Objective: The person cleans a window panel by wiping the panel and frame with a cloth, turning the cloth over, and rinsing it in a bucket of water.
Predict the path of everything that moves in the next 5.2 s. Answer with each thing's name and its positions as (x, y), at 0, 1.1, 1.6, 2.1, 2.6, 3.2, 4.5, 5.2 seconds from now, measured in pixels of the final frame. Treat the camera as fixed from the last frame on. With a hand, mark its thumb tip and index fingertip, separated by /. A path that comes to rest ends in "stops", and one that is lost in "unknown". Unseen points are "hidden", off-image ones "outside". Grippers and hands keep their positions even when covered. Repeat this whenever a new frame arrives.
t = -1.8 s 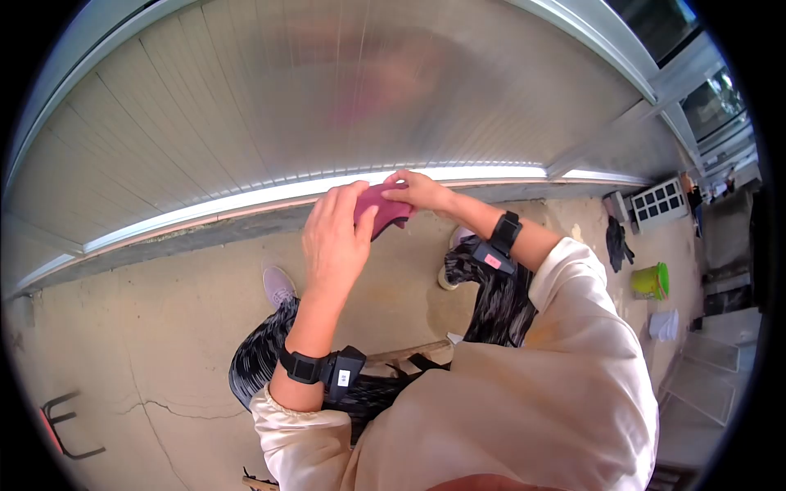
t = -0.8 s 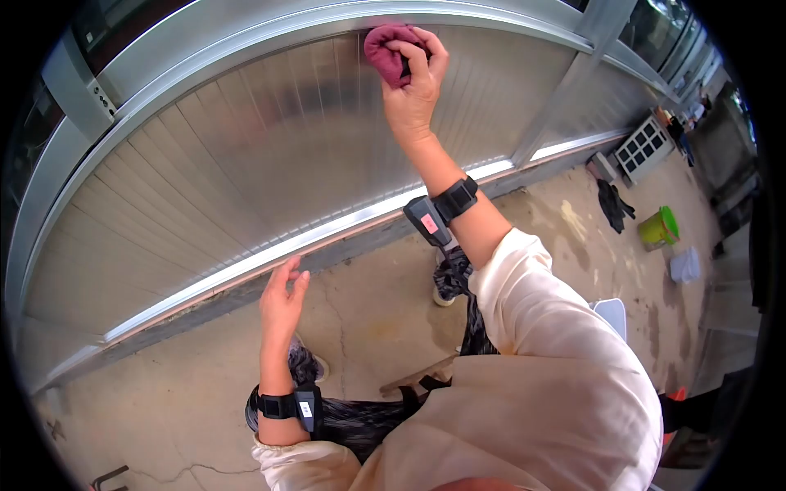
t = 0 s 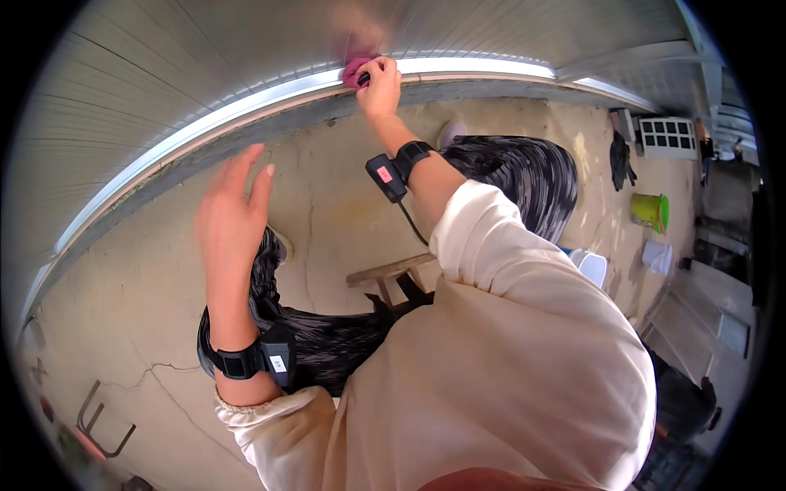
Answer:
maroon cleaning cloth: (357, 72) (336, 76) (391, 70) (229, 122) (415, 65) (324, 87) (539, 81) (356, 87)
left hand: (267, 170)/(256, 151) (279, 168)/(268, 149) (297, 185)/(286, 163) (262, 194)/(253, 175) (260, 186)/(253, 168) (251, 153)/(242, 139) (316, 127)/(309, 114) (317, 177)/(310, 164)
right hand: (366, 83)/(362, 73) (349, 59)/(355, 58) (401, 59)/(408, 65) (236, 107)/(248, 107) (422, 58)/(426, 61) (332, 73)/(341, 76) (545, 71)/(546, 83) (362, 71)/(385, 76)

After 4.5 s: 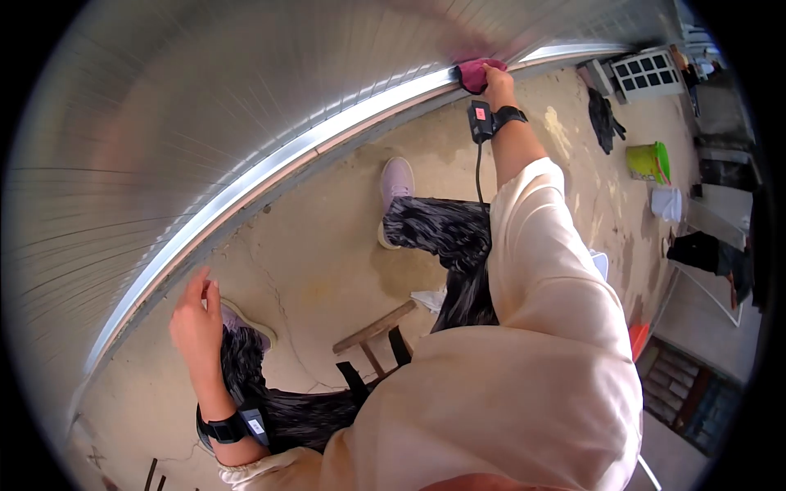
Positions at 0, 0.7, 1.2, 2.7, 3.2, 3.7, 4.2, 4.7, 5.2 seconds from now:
maroon cleaning cloth: (476, 74) (259, 185) (179, 303) (201, 304) (198, 313) (206, 326) (192, 372) (176, 364) (195, 327)
white square bucket with blue label: (598, 263) (598, 263) (598, 263) (598, 263) (576, 287) (571, 264) (494, 241) (355, 207) (376, 212)
left hand: (211, 287)/(203, 273) (223, 340)/(216, 326) (130, 365)/(120, 353) (191, 308)/(180, 292) (189, 313)/(179, 299) (196, 331)/(178, 308) (183, 380)/(158, 349) (156, 373)/(154, 348) (162, 345)/(170, 310)
right hand: (480, 61)/(486, 72) (254, 171)/(282, 161) (169, 294)/(163, 283) (571, 305)/(554, 303) (560, 303)/(555, 299) (567, 283)/(555, 277) (536, 265)/(532, 261) (423, 218)/(420, 214) (444, 199)/(461, 170)

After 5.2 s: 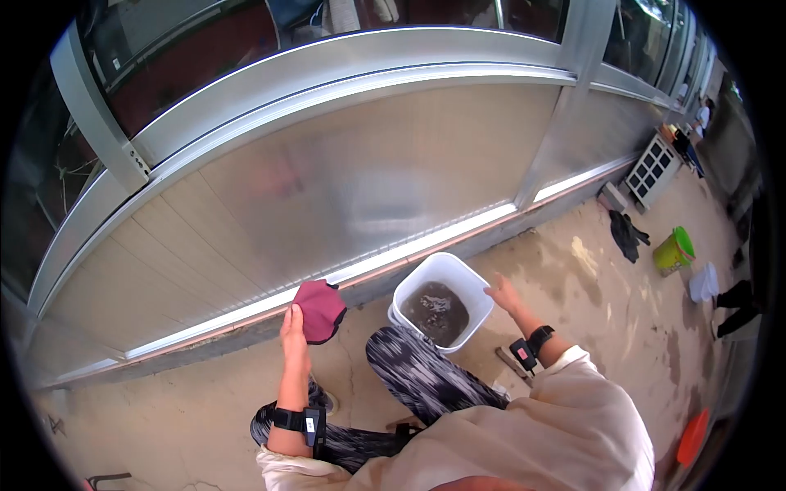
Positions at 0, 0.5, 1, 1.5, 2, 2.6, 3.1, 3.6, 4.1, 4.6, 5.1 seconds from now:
maroon cleaning cloth: (318, 309) (464, 199) (526, 54) (273, 91) (352, 68) (537, 60) (201, 127) (199, 126) (167, 145) (155, 155) (300, 78)
left hand: (293, 305)/(302, 298) (383, 273)/(363, 233) (264, 361)/(264, 349) (307, 318)/(313, 304) (308, 331)/(311, 325) (319, 331)/(322, 324) (324, 321)/(329, 312) (316, 327)/(321, 316) (324, 322)/(329, 310) (319, 320)/(322, 309) (316, 331)/(321, 319)
right hand: (483, 290)/(494, 273) (482, 195)/(473, 181) (517, 52)/(532, 46) (264, 91)/(284, 78) (351, 71)/(364, 60) (536, 60)/(542, 54) (199, 126)/(212, 110) (203, 126)/(209, 109) (174, 145)/(174, 131) (162, 146)/(150, 146) (303, 82)/(299, 86)

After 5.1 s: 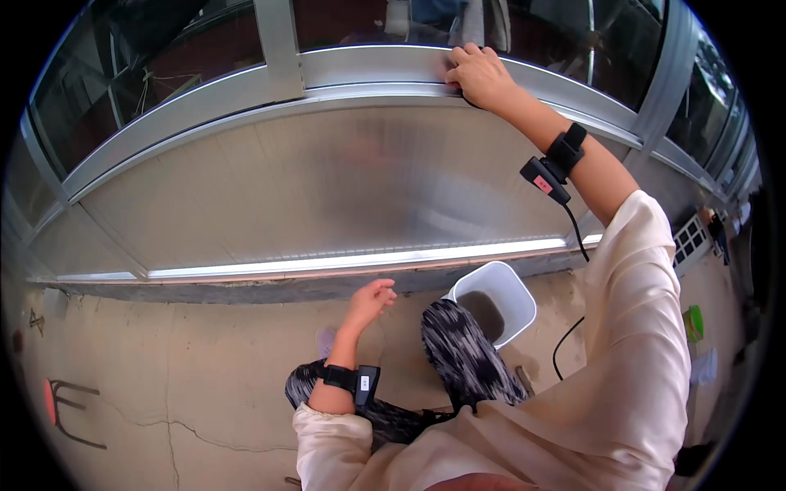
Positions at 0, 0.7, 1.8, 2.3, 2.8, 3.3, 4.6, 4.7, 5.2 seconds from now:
maroon cleaning cloth: (457, 76) (572, 100) (566, 100) (600, 116) (607, 117) (418, 66) (526, 281) (525, 288) (515, 303)
right hand: (459, 81)/(453, 81) (571, 110)/(563, 106) (562, 108)/(556, 104) (602, 120)/(596, 114) (604, 122)/(600, 119) (386, 83)/(386, 81) (534, 276)/(521, 265) (534, 282)/(525, 270) (532, 304)/(532, 295)

